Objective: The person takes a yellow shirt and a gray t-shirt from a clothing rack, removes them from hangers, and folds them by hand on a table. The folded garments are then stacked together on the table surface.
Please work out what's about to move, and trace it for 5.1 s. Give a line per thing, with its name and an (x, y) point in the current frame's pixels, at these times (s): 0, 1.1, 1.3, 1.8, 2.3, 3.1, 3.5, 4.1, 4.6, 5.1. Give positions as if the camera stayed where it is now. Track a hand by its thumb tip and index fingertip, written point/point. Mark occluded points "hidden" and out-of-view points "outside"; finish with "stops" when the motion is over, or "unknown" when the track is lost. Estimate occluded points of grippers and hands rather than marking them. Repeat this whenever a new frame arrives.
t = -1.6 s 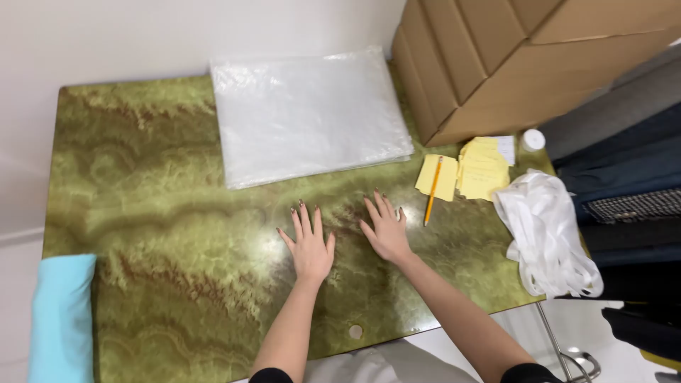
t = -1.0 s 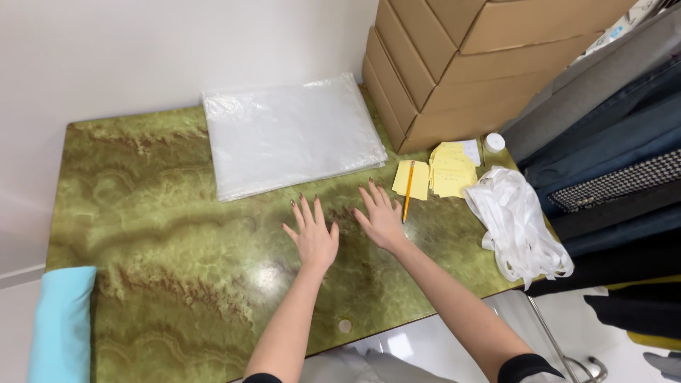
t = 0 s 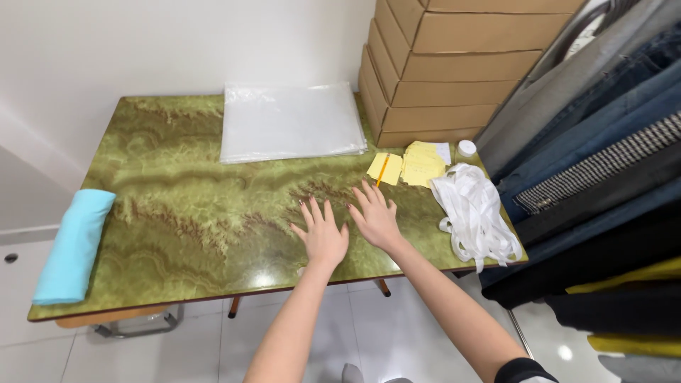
yellow polo shirt: (628, 279) (628, 279) (628, 279) (628, 279) outside outside outside outside outside outside
left hand: (346, 226)/(326, 203) (591, 285)/(569, 246) (680, 295)/(653, 255) outside outside outside outside outside outside outside
right hand: (349, 205)/(353, 190) (613, 279)/(631, 255) outside outside outside outside outside outside outside outside

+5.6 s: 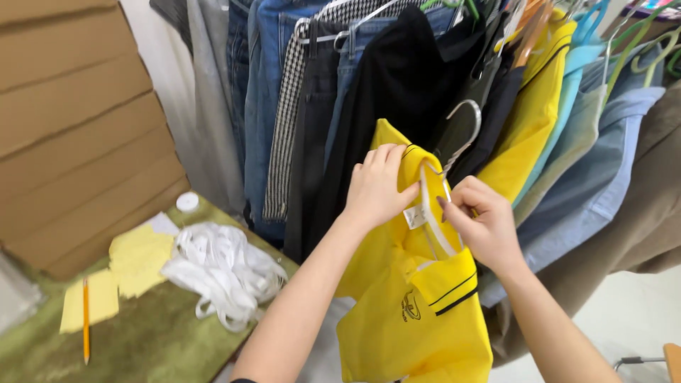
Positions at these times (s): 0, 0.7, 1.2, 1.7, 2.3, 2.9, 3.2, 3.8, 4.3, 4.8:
yellow polo shirt: (410, 287) outside (402, 372) (371, 375) (360, 374) (357, 365) outside (323, 332) (344, 328) (318, 328)
white wire hanger: (447, 176) (410, 289) (401, 307) (402, 324) (384, 341) (373, 320) (396, 250) (425, 312) (389, 252) (405, 256)
left hand: (416, 188)/(404, 149) (341, 275)/(336, 246) (292, 294)/(294, 294) (288, 297)/(292, 300) (243, 296)/(251, 297) (269, 304)/(275, 307) (321, 303)/(311, 314) (338, 279)/(348, 274) (327, 253)/(341, 260) (328, 254)/(333, 255)
right hand: (440, 200)/(446, 218) (420, 316)/(429, 324) (421, 324)/(432, 335) (403, 291)/(406, 320) (429, 310)/(426, 342) (501, 310)/(475, 346) (587, 224)/(508, 262) (399, 225)/(412, 268) (423, 289)/(415, 252) (445, 268)/(460, 289)

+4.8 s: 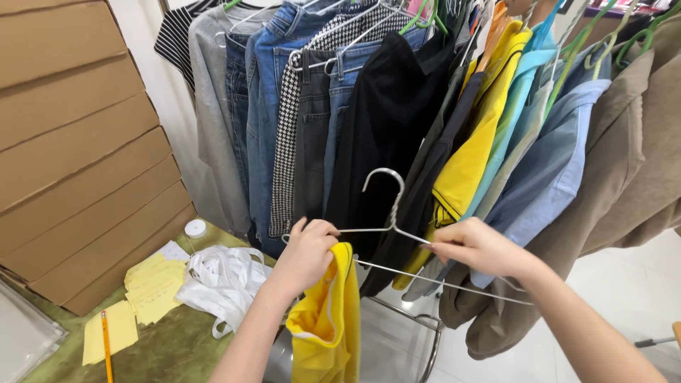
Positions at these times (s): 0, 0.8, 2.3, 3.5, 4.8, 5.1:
yellow polo shirt: (325, 319) (324, 275) (340, 265) (341, 279) (321, 300) (331, 308)
white wire hanger: (396, 243) (486, 125) (448, 38) (449, 69) hidden hidden
left hand: (327, 251)/(333, 252) (324, 208)/(322, 207) (349, 211)/(343, 210) (344, 222)/(338, 219) (246, 246)/(248, 262) (260, 295)/(253, 310)
right hand: (430, 246)/(446, 263) (500, 99)/(517, 133) (456, 24)/(464, 34) (457, 45)/(469, 50) (367, 254)/(362, 247) (370, 228)/(373, 231)

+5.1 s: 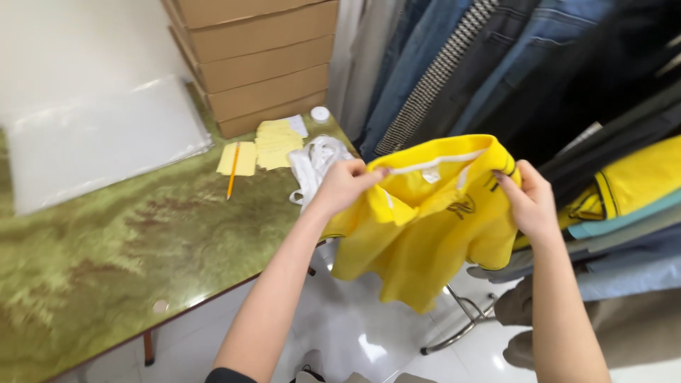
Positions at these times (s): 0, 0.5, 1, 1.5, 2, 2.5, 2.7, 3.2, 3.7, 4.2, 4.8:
yellow polo shirt: (426, 223) (441, 250) (332, 284) (187, 302) (130, 235) (103, 194) (91, 183) (126, 232) (154, 255) (162, 260) (163, 257)
left hand: (378, 176)/(364, 186) (373, 267)/(354, 252) (215, 310)/(211, 319) (2, 340)/outside outside outside outside outside (62, 277)/(59, 268) (67, 251)/(33, 251) (32, 245)/(27, 247)
right hand: (500, 176)/(501, 181) (510, 195)/(524, 207) (377, 221)/(397, 228) (229, 211)/(249, 216) (151, 128)/(157, 125) (108, 73)/(114, 69) (90, 51)/(94, 47) (141, 128)/(142, 121) (168, 212)/(170, 203) (170, 191)/(192, 177) (203, 172)/(206, 172)

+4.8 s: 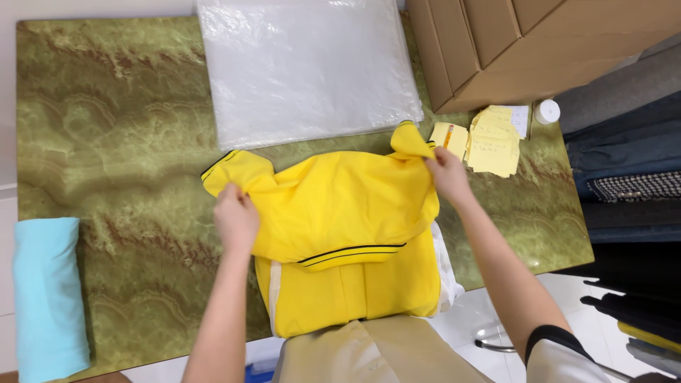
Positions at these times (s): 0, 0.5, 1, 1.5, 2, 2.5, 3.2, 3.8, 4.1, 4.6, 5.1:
bundle of white ribbons: (446, 277) (446, 277) (446, 277) (442, 267) (449, 260) (513, 200) (479, 193) (481, 210) (480, 215) (542, 200) (515, 214)
left hand: (244, 199)/(241, 201) (231, 185)/(231, 189) (260, 195)/(232, 179) (290, 201)/(268, 179) (291, 198)/(270, 178) (292, 196)/(271, 175) (293, 194)/(272, 176) (295, 197)/(274, 178) (295, 201)/(274, 180) (297, 212)/(273, 191) (306, 232)/(281, 216)
right hand: (426, 163)/(426, 163) (443, 154)/(440, 157) (443, 281)/(456, 264) (439, 275)/(444, 269) (451, 248)/(449, 243) (564, 134)/(573, 137) (497, 231)/(494, 221) (452, 278)/(456, 256) (459, 261)/(460, 250) (603, 200)/(613, 198) (499, 274)/(514, 248)

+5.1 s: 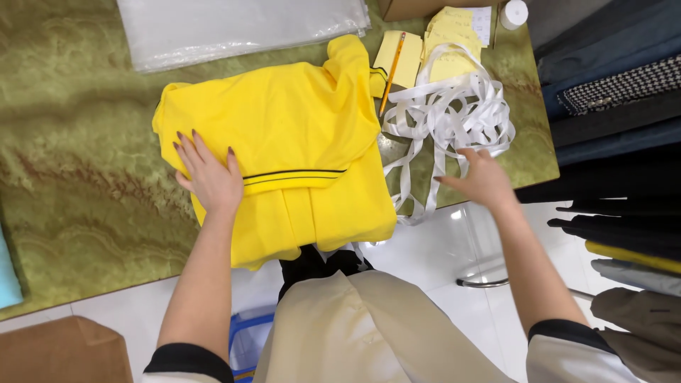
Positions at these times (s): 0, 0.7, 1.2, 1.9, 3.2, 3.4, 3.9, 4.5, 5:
bundle of white ribbons: (455, 115) (448, 115) (472, 92) (456, 107) (478, 75) (478, 75) (482, 80) (481, 76) (480, 74)
left hand: (228, 151)/(196, 133) (231, 158)/(199, 143) (230, 154)/(199, 139) (232, 158)/(203, 142) stops
right hand: (439, 182)/(458, 154) (434, 156)/(436, 148) (551, 38)/(548, 26) (435, 173)/(436, 175) (444, 196)/(446, 195) (415, 238)/(423, 225) (438, 197)/(435, 201) (541, 22)/(538, 17) (425, 179)/(408, 141)

